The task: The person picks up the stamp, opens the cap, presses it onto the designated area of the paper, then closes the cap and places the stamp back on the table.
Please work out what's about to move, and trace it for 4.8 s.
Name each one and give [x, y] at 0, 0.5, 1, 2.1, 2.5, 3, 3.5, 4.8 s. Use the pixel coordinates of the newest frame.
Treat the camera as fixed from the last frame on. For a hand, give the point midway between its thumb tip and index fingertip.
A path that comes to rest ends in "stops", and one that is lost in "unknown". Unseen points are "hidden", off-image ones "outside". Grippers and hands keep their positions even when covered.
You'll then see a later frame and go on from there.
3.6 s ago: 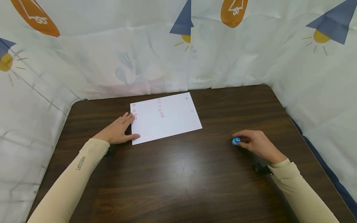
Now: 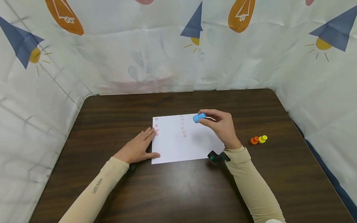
blue stamp body: [201, 116] [192, 113] [184, 113] [173, 122] [173, 123] stops
blue stamp cap: [196, 119] [187, 115] [180, 115] [168, 125] [167, 126] stops
left hand: [151, 145] [153, 135] [157, 120] [161, 126] [162, 128] [162, 127] stops
right hand: [194, 117] [186, 113] [178, 113] [166, 123] stops

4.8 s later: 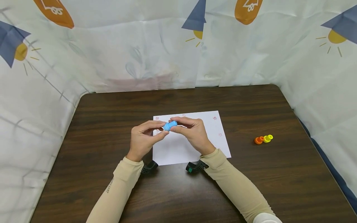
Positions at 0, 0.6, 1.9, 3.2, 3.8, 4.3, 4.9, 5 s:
blue stamp cap: [166, 127] [166, 128] [164, 130] [163, 130] [163, 131] [163, 130] [160, 128] [159, 128]

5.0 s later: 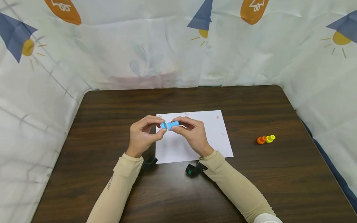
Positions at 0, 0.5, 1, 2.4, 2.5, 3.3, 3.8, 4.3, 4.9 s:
blue stamp body: [173, 125] [167, 126] [163, 128] [160, 135] [160, 135] [159, 138] stops
blue stamp cap: [163, 126] [157, 123] [155, 123] [151, 119] stops
left hand: [158, 128] [151, 124] [149, 124] [145, 120] stops
right hand: [166, 125] [160, 126] [154, 129] [152, 137] [152, 137] [151, 140] stops

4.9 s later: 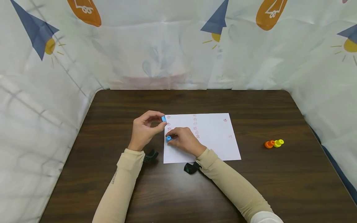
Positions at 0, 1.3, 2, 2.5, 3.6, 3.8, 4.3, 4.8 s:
blue stamp body: [168, 139] [177, 131] [195, 125] [204, 121] [205, 124] [205, 125] [202, 126] [202, 127]
blue stamp cap: [163, 119] [165, 119] [175, 120] [186, 120] [193, 127] [193, 128] [195, 129] [196, 129]
left hand: [158, 120] [159, 121] [169, 121] [180, 122] [187, 129] [188, 130] [190, 131] [191, 131]
right hand: [161, 141] [169, 133] [187, 126] [196, 122] [198, 125] stops

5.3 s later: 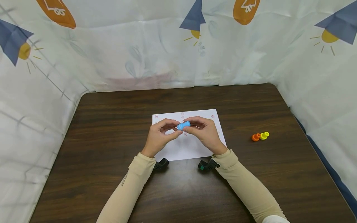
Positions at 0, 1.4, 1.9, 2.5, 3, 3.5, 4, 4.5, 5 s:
blue stamp body: [185, 125] [187, 124] [191, 124] [208, 120] [222, 116] [232, 114] [238, 113] [238, 114] [236, 117]
blue stamp cap: [180, 127] [182, 126] [186, 126] [203, 122] [217, 118] [227, 116] [233, 115] [234, 117] [233, 120]
left hand: [175, 130] [177, 129] [177, 128] [161, 128] [151, 133] [150, 137] [150, 139] [151, 141] unknown
right hand: [178, 126] [179, 125] [184, 125] [200, 121] [215, 117] [226, 114] [231, 113] [232, 114] [230, 118]

